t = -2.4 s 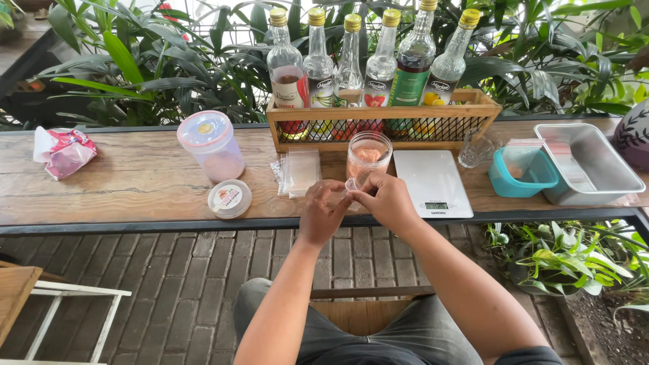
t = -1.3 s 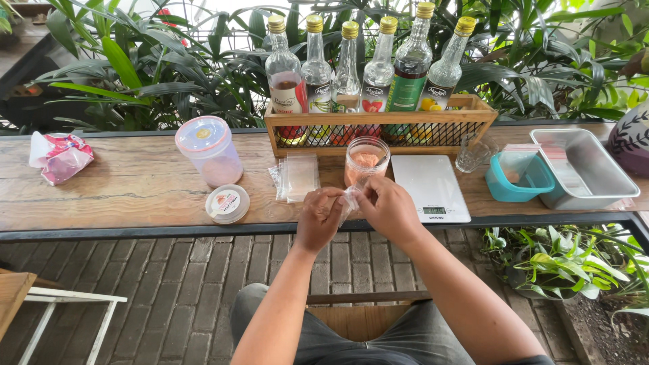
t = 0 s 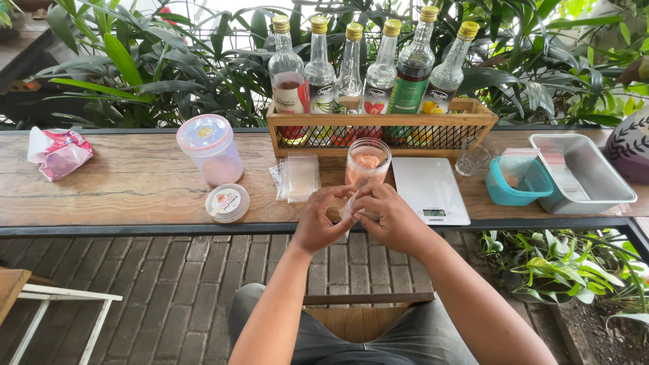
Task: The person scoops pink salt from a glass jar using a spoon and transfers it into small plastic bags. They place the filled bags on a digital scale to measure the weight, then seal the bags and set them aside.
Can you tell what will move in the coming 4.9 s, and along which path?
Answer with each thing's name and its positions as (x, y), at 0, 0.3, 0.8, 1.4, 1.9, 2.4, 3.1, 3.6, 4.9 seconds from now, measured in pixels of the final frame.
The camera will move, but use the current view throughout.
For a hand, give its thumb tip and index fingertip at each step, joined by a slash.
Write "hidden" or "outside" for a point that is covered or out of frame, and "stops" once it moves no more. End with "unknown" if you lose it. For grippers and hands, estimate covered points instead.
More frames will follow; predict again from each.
small clear plastic zip bag: (348, 211) (345, 215) (350, 215) (342, 202) (340, 199) (343, 201) (353, 189) (353, 191) (348, 186)
small metal spoon: hidden (380, 165) (380, 165) (375, 165) (368, 166) (372, 165) (386, 151) (387, 144) (369, 167)
left hand: (361, 218)/(355, 192) (357, 221)/(355, 198) (359, 215)/(355, 202) (352, 199)/(344, 192) (349, 198)/(340, 190) (351, 199)/(342, 190) (361, 189)/(349, 179) (360, 192)/(348, 181) (357, 187)/(344, 175)
right hand: (354, 217)/(349, 213) (349, 220)/(343, 218) (356, 211)/(350, 203) (376, 161)/(379, 161) (365, 160)/(376, 162) (370, 154)/(381, 162) (406, 128)/(406, 147) (412, 122)/(407, 141) (366, 159)/(377, 164)

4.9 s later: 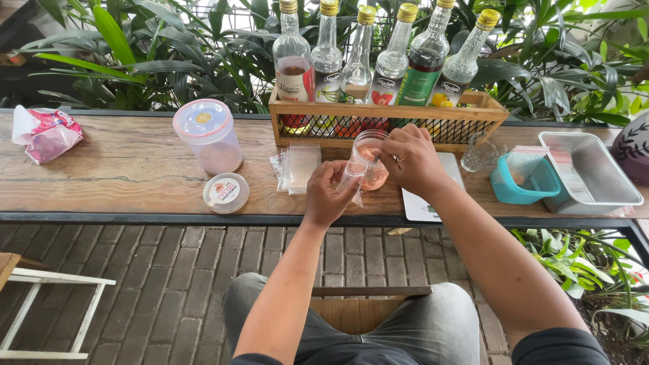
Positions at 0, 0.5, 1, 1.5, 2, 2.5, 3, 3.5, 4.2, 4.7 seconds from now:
small metal spoon: (376, 160) (376, 160) (389, 145) (383, 152) (377, 157) (378, 158) (379, 160) (384, 155) (391, 149) (389, 146)
right hand: (374, 151)/(385, 156) (373, 149)/(383, 158) (413, 123)/(410, 141) (399, 132)/(406, 150) (398, 152)/(391, 157) (377, 155)/(383, 161) (375, 152)/(384, 160) (387, 142)/(394, 156) (414, 131)/(412, 149) (414, 127)/(415, 146)

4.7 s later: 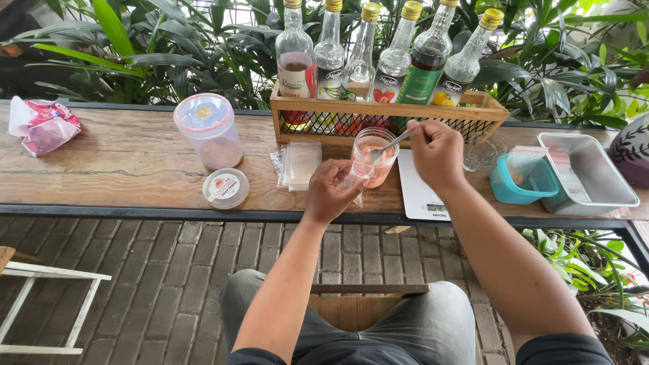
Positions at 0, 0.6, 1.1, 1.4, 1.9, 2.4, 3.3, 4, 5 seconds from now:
small metal spoon: (390, 144) (389, 147) (384, 155) (386, 152) (398, 137) (369, 164) (379, 159) (391, 146) (392, 138)
right hand: (416, 125)/(416, 144) (399, 135)/(401, 138) (378, 154)/(390, 159) (389, 139)/(393, 149) (421, 119)/(418, 141) (376, 155)/(381, 164) (376, 155)/(384, 157) (412, 125)/(411, 145) (413, 125)/(412, 132)

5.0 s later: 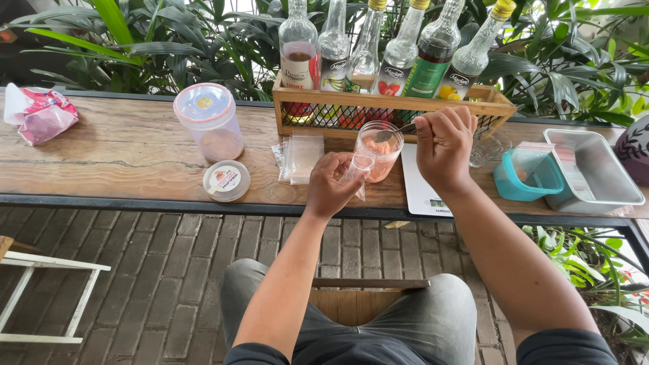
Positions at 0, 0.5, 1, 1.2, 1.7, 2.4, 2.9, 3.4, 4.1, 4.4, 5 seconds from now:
small metal spoon: (398, 131) (385, 149) (390, 148) (397, 142) (399, 136) (403, 130) (385, 152) (382, 152) (396, 139) (403, 129) (387, 142)
right hand: (420, 118)/(418, 125) (385, 144)/(390, 148) (393, 132)/(400, 147) (417, 125)/(412, 139) (425, 118)/(422, 136) (427, 112)/(426, 126) (380, 149)/(393, 154) (377, 147)/(389, 155) (419, 121)/(415, 138) (432, 109)/(425, 130) (401, 133)/(400, 139)

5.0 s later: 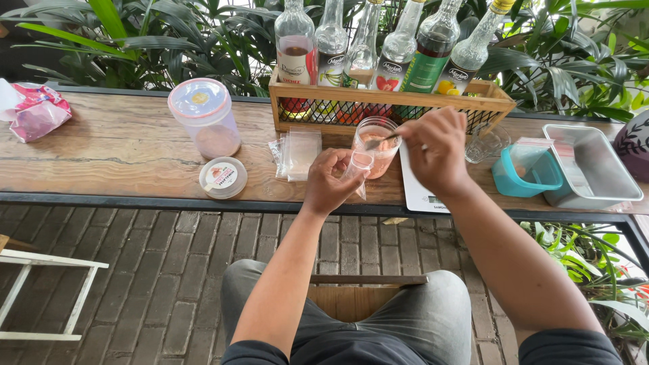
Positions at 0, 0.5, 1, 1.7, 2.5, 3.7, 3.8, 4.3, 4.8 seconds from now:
small metal spoon: (385, 138) (384, 146) (383, 147) (406, 123) (394, 132) (380, 148) (380, 147) (393, 139) (402, 126)
right hand: (400, 129)/(399, 134) (383, 142)/(386, 146) (383, 138)/(389, 149) (435, 105)/(430, 128) (409, 116)/(410, 124) (375, 147)/(387, 153) (376, 146)/(386, 154) (408, 121)/(408, 137) (431, 108)/(424, 129)

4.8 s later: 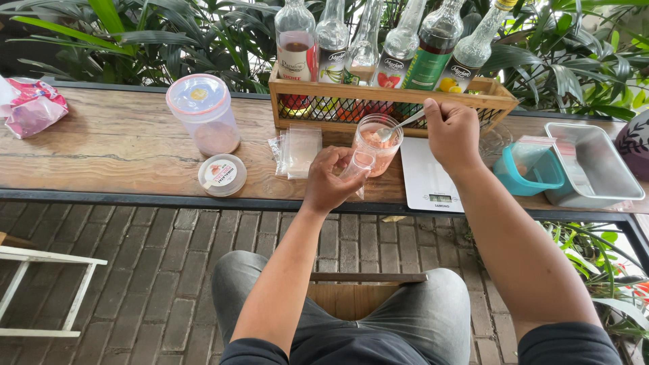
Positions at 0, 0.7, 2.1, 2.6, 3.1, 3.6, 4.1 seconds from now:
small clear plastic zip bag: (360, 168) (358, 167) (369, 174) (370, 173) (370, 171) (374, 181) (459, 160)
small metal spoon: (404, 124) (399, 126) hidden hidden hidden hidden (382, 160)
left hand: (367, 174)/(354, 158) (366, 173)/(353, 156) (366, 185)/(363, 174) (365, 190)/(364, 175) (362, 186)/(360, 178) (369, 191)/(363, 183) (366, 194)/(369, 181)
right hand: (433, 106)/(426, 127) (430, 109)/(426, 130) (366, 186)/(366, 189) (367, 185)/(368, 187) (375, 187)/(374, 181) (369, 193)/(371, 192) (466, 166)/(468, 157)

